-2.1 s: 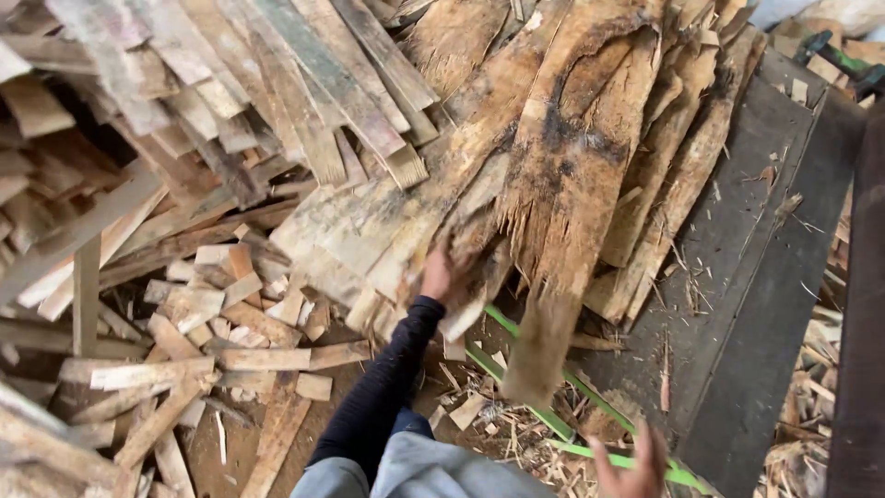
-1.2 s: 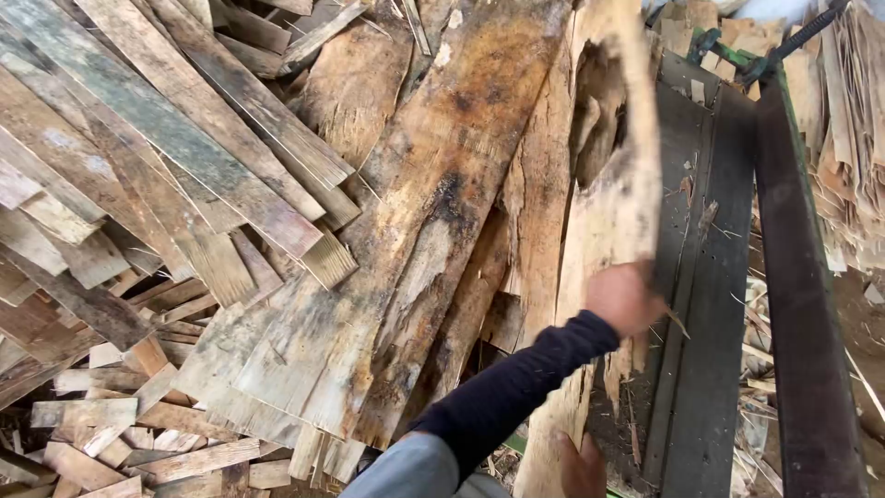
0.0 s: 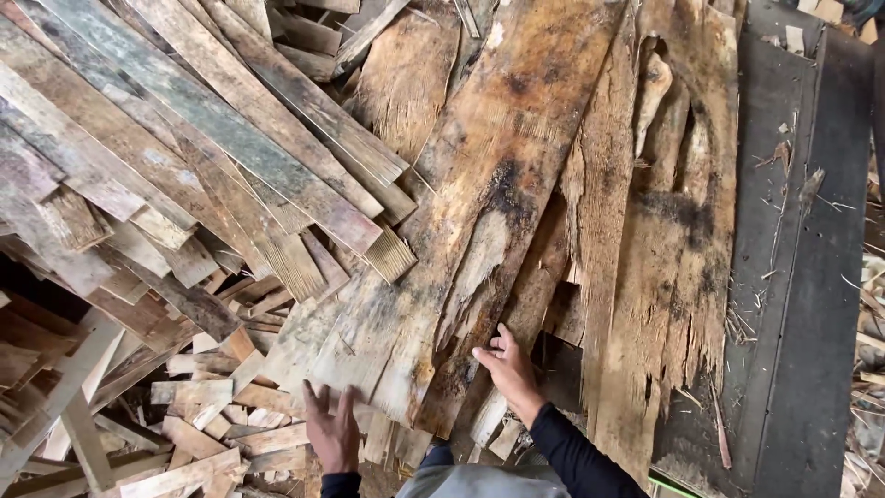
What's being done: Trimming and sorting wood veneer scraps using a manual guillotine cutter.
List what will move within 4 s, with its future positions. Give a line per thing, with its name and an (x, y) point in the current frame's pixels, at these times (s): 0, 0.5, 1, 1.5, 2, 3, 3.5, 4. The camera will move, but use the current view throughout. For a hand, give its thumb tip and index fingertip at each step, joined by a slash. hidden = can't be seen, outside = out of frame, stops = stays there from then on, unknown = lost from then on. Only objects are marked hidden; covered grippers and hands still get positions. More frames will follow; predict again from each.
ragged veneer sheet with splintered end: (671, 242) (671, 242) (671, 242) (671, 242) (671, 242) (719, 208) (590, 243) (561, 245)
wide orange-stained veneer sheet with oval hole: (481, 194) (486, 196) (491, 193) (547, 199) (761, 195) (799, 276) stops
tapered cracked brown veneer sheet: (606, 180) (606, 180) (606, 180) (606, 180) (606, 180) (597, 114) (521, 119) (502, 129)
left hand: (353, 384)/(305, 379) (338, 383)/(328, 375) (367, 393)/(360, 391) (466, 418)/(469, 418) (571, 452)/(581, 432) (604, 253)/(606, 244) (450, 285)/(455, 281) (426, 300)/(417, 282)
right hand: (478, 350)/(501, 324) (497, 323)/(508, 311) (527, 255)/(540, 250) (606, 241)/(607, 232) (858, 275)/(862, 273) (555, 409)/(586, 362) (607, 383)/(621, 369) (669, 439)/(725, 425)

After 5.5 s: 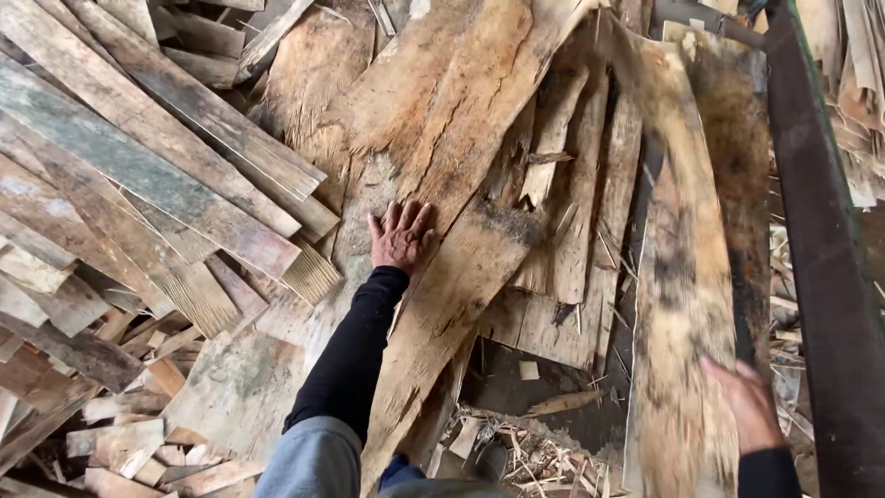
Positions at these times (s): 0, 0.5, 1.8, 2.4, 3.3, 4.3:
ragged veneer sheet with splintered end: (684, 277) (683, 296) hidden (515, 166) (466, 153) (466, 153)
narrow tan veneer strip with dark tip: (442, 311) (442, 311) (442, 311) (442, 311) (628, 352) (634, 340)
left hand: (432, 227)/(426, 199) (440, 235)/(433, 205) (458, 332)/(442, 316) (456, 334)/(454, 314) (425, 309)/(435, 276) (442, 375)/(450, 349)
right hand: (704, 357)/(729, 359) (676, 437)/(710, 441) unknown

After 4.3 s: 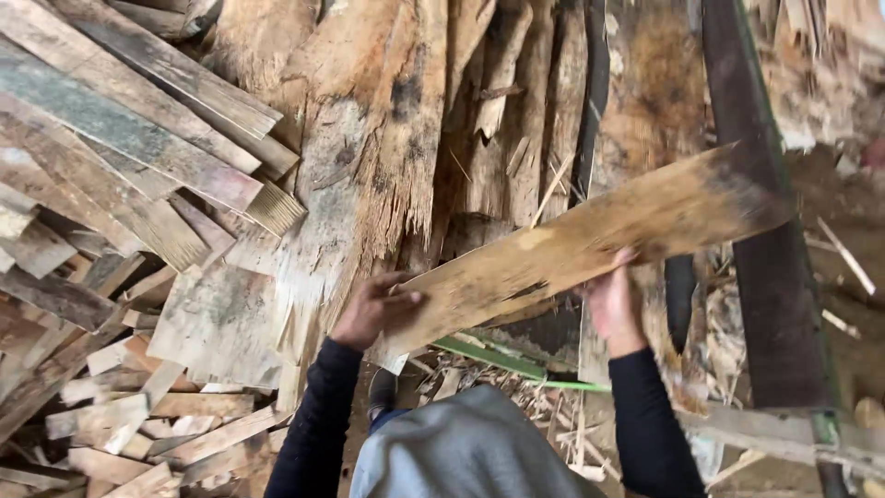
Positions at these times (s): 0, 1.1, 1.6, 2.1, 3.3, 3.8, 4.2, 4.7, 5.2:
wide orange-stained veneer sheet with oval hole: (650, 111) (636, 282) (665, 310) (667, 301) (744, 271) (638, 250) (670, 253) (654, 248) (663, 224)
narrow tan veneer strip with dark tip: (581, 242) (434, 199) stops
green guillotine blade lever with black handle: (767, 256) (767, 256) (767, 256) (767, 256) (767, 256) (767, 256) (771, 234) (788, 225) (778, 215)
left hand: (413, 297)/(419, 278) (487, 380)/(518, 383) (513, 444)/(509, 414) (503, 440)/(498, 432) (523, 341)/(550, 350) (546, 262)/(535, 258) (576, 276)/(571, 259) (563, 269)/(561, 256) (576, 264)/(569, 249)
right hand: (624, 258)/(601, 254) (498, 434)/(515, 394) (646, 454)/(637, 433) (625, 440)/(628, 421) (588, 447)/(598, 389) (687, 491)/(664, 465) (749, 479)/(745, 444) (783, 483)/(784, 442) (779, 489)/(791, 442)

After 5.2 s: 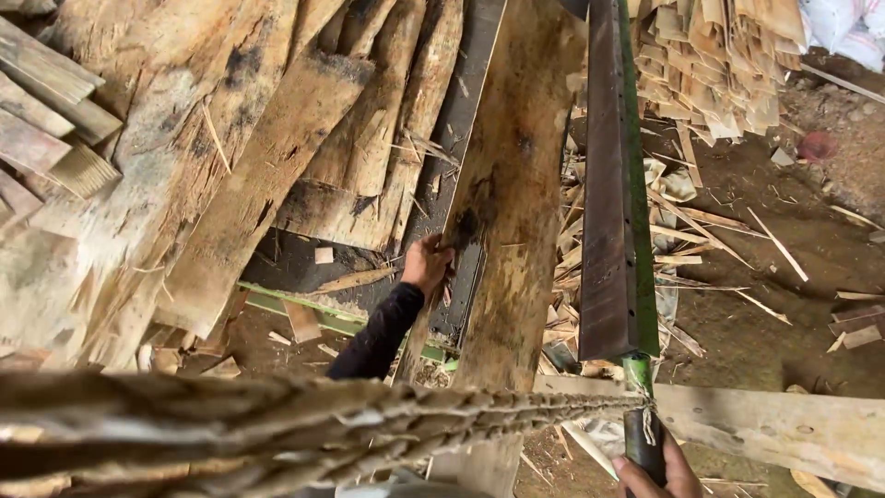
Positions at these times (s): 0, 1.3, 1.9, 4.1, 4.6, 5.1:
wide orange-stained veneer sheet with oval hole: (514, 208) (510, 215) (505, 203) (520, 159) (510, 174) (524, 161)
green guillotine blade lever with black handle: (615, 194) (595, 195) (581, 196) hidden (606, 192) (616, 197)
left hand: (451, 251)/(449, 238) (451, 237)/(449, 228) (453, 215)/(448, 205) (523, 234)/(504, 198) (548, 285)/(523, 244) (504, 235)/(506, 209)
right hand: (616, 465)/(636, 419) (608, 449)/(626, 406) (578, 438)/(605, 405) unknown

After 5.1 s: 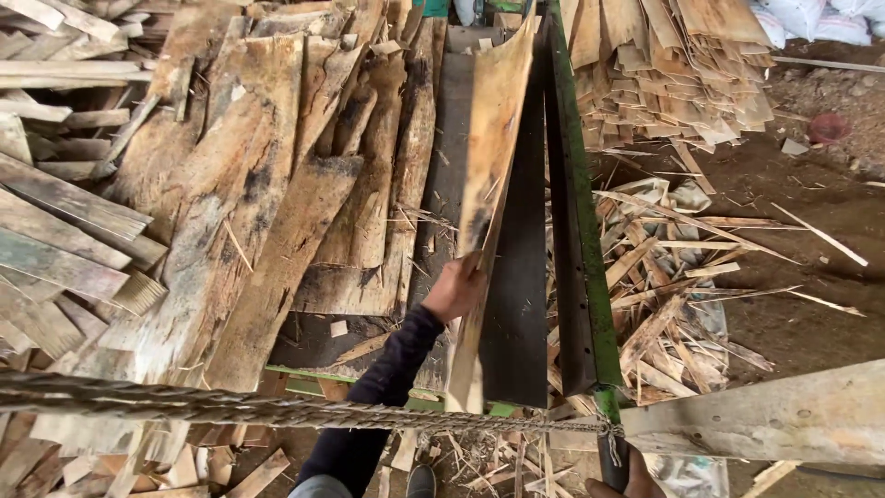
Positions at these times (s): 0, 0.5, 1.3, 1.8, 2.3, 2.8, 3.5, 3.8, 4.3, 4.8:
wide orange-stained veneer sheet with oval hole: (487, 208) (492, 251) (523, 289) (518, 289) (517, 282) (514, 267) (515, 278) (509, 278) (504, 268) (525, 237)
green guillotine blade lever with black handle: (581, 221) (579, 230) (579, 219) (568, 228) (545, 211) (538, 213) (538, 225) (528, 225) (518, 227) (545, 223)
left hand: (481, 276)/(482, 252) (441, 377)/(439, 362) (464, 432)/(477, 409) (481, 479)/(473, 455) (492, 431)/(479, 403) (480, 402)/(487, 391) (485, 364)/(484, 356) (493, 364)/(487, 357) (496, 371)/(490, 363) (519, 316)/(505, 308)
right hand: (590, 475)/(613, 440) (595, 479)/(618, 439) (605, 476)/(619, 434) (593, 473)/(611, 432) (576, 457)/(592, 422) (573, 460)/(593, 424) (573, 457)/(592, 426) (535, 449)/(551, 427) (525, 439)/(544, 413) (559, 444)/(575, 420)

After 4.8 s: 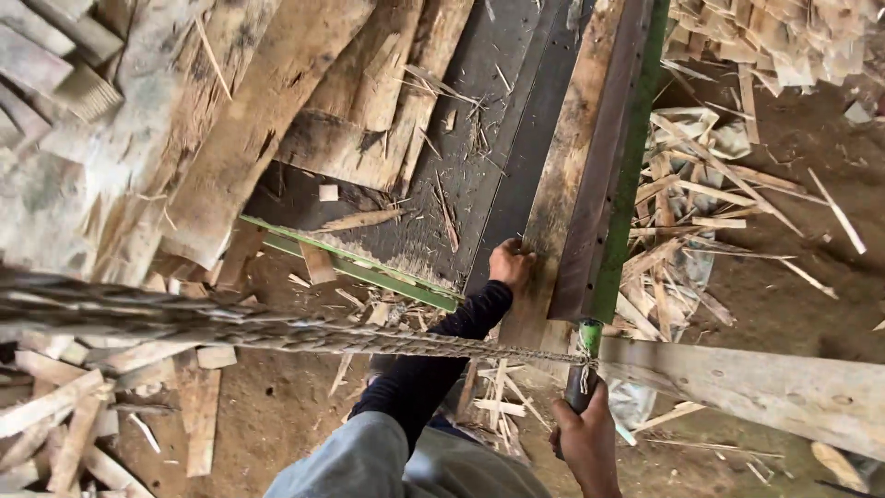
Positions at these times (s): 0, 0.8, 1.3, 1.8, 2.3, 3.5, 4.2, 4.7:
wide orange-stained veneer sheet with oval hole: (564, 173) (569, 166) (564, 164) (557, 176) (547, 153) (44, 143) hidden hidden
green guillotine blade lever with black handle: (611, 166) (627, 184) (618, 179) (608, 197) (626, 179) hidden (639, 248) (650, 237)
left hand: (532, 257)/(519, 244) (546, 229)/(527, 214) (541, 219)/(524, 207) (548, 216)/(525, 201) (517, 239)/(514, 231) (103, 227)/(80, 215) (446, 306)/(457, 292) (462, 354)/(469, 344)
right hand: (557, 400)/(576, 380) (574, 395)/(593, 383) (566, 394)/(586, 380) (556, 385)/(577, 368) (571, 400)/(590, 385) unknown

